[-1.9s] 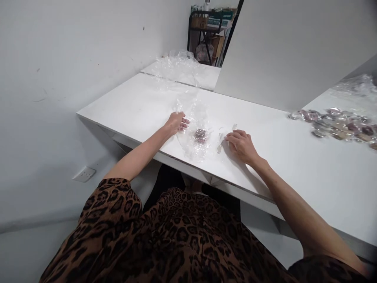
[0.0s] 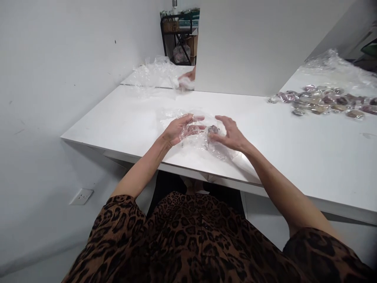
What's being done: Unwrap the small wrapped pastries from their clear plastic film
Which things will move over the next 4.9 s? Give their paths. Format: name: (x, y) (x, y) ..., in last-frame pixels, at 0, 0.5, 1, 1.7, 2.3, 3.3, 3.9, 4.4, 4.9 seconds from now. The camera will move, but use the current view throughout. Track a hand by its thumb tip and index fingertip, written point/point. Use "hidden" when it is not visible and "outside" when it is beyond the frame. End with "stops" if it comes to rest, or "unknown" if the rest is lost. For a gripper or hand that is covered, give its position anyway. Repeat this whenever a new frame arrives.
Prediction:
clear plastic film sheet: (197, 135) (201, 137) (192, 140) (187, 143) (184, 151) (116, 46) (115, 99) stops
small brown pastry: (213, 130) (221, 126) (233, 126) (248, 126) (253, 115) (253, 115) (253, 115) (245, 134) (299, 105)
small pink pastry: (238, 136) (236, 134) (238, 135) (240, 138) (276, 121) (276, 121) hidden hidden hidden
left hand: (195, 114)/(194, 120) (181, 119)/(189, 122) (170, 132)/(177, 134) (165, 136)/(166, 140) (196, 155)/(196, 161) (114, 49)/(116, 48) (167, 102)/(160, 99) (170, 104)/(161, 99) (168, 106)/(159, 99)
right hand: (210, 135)/(214, 119) (237, 126)/(241, 122) (217, 130)/(216, 126) (238, 139)/(236, 133) (212, 147)/(202, 142) (270, 121)/(281, 113) (253, 114)/(260, 108) (241, 132)/(241, 131) (306, 78)/(308, 72)

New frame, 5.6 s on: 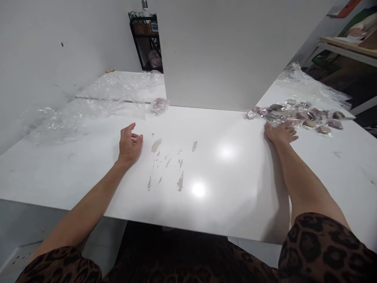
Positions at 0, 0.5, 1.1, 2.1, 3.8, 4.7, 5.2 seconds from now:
clear plastic film sheet: (158, 106) (158, 106) (158, 106) (193, 151) (194, 149) (185, 157) (193, 153)
small pinkish-purple pastry: (159, 105) (159, 105) (159, 105) (190, 153) (187, 155) (188, 158) (188, 159)
left hand: (141, 137)/(136, 124) (143, 136)/(138, 124) (154, 127)/(149, 118) (183, 146)/(183, 152) (172, 152)/(170, 156) (227, 204)/(210, 168) (181, 160)/(185, 153)

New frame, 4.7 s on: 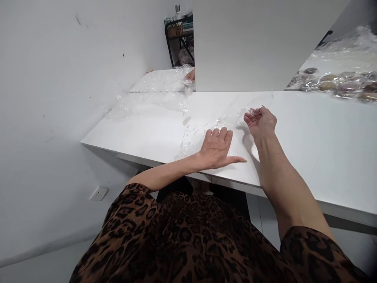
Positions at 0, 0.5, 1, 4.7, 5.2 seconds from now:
clear plastic film sheet: (209, 130) (219, 128) (191, 133) (108, 124) (155, 148)
small pinkish-purple pastry: (213, 133) (213, 134) (193, 142) hidden outside
left hand: (244, 158)/(231, 131) (207, 122)/(210, 118) (193, 85)/(197, 81) (63, 97)/(71, 88) (158, 115)/(159, 126)
right hand: (259, 107)/(259, 110) (262, 101)/(262, 108) (243, 109)/(247, 109) (243, 128)/(246, 128) (162, 158)/(160, 141)

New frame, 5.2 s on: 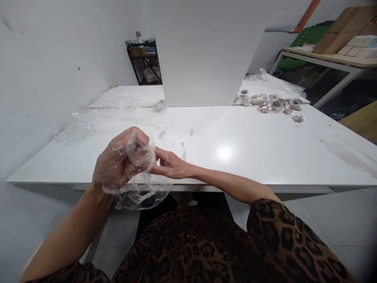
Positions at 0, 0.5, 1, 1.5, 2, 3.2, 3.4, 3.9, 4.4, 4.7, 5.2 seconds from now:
clear plastic film sheet: (137, 171) (152, 153) (106, 98) (101, 101) stops
clear plastic film sheet: (158, 106) (158, 106) (158, 106) (160, 105) (179, 120) (190, 143) (189, 146) (182, 145) (183, 154) (185, 154) (184, 150)
small dark brown pastry: (159, 105) (159, 105) (159, 105) (160, 105) (177, 118) (193, 139) (192, 142) (184, 141) stops
left hand: (139, 136)/(141, 148) (147, 148)/(142, 152) (107, 87)/(98, 81) (160, 111)/(157, 106) (173, 124)/(172, 127) (154, 130)/(165, 143) (182, 147)/(177, 149) (181, 140)/(177, 143) (180, 145)/(177, 143) (183, 142)/(182, 139) unknown
right hand: (145, 180)/(139, 161) (169, 142)/(168, 134) (181, 139)/(181, 138) (180, 143)/(179, 145) (186, 133)/(192, 125) (207, 122)/(209, 127) (205, 123)/(205, 126) (195, 125)/(195, 133) (187, 136)/(196, 139) (187, 134)/(197, 138) (193, 128)/(198, 134)

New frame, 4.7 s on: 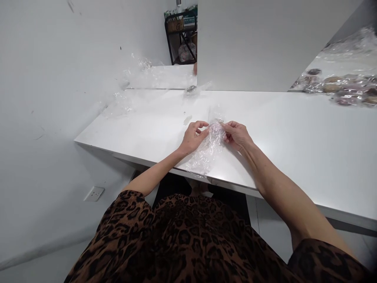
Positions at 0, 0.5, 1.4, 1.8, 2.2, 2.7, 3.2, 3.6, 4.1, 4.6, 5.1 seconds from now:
clear plastic film sheet: (210, 143) (209, 138) (206, 129) (193, 132) (189, 146) (200, 110) (177, 91) (153, 117) (152, 143) (166, 147) (175, 149)
small dark brown pastry: (216, 130) (213, 130) (208, 132) (209, 132) (200, 141) (202, 142) (212, 136) (197, 138) (236, 133) hidden hidden
right hand: (217, 121)/(227, 127) (225, 114)/(230, 123) (218, 117)/(221, 122) (204, 116)/(207, 120) (210, 114)/(213, 115) (220, 122)/(222, 124) (205, 139)/(211, 126) (197, 141)/(198, 133) (244, 136)/(235, 135) (246, 115)/(248, 100) (182, 140)/(183, 143)

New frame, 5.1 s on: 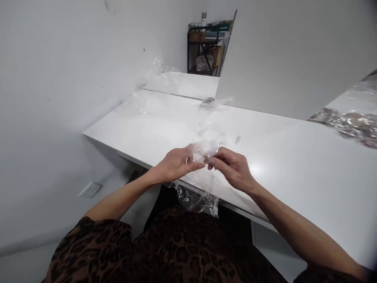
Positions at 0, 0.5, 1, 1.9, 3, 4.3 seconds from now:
clear plastic film sheet: (200, 169) (175, 113) (160, 81) stops
clear plastic film sheet: (210, 103) (210, 103) (215, 104) (233, 141) (219, 164) (238, 127)
small grayish-brown pastry: (208, 101) (208, 101) (211, 101) (232, 147) (235, 148) (234, 153)
right hand: (207, 159)/(206, 161) (223, 151)/(219, 150) (219, 151)/(216, 155) (236, 137)/(242, 143) (239, 133)/(247, 145) (253, 131)/(255, 133)

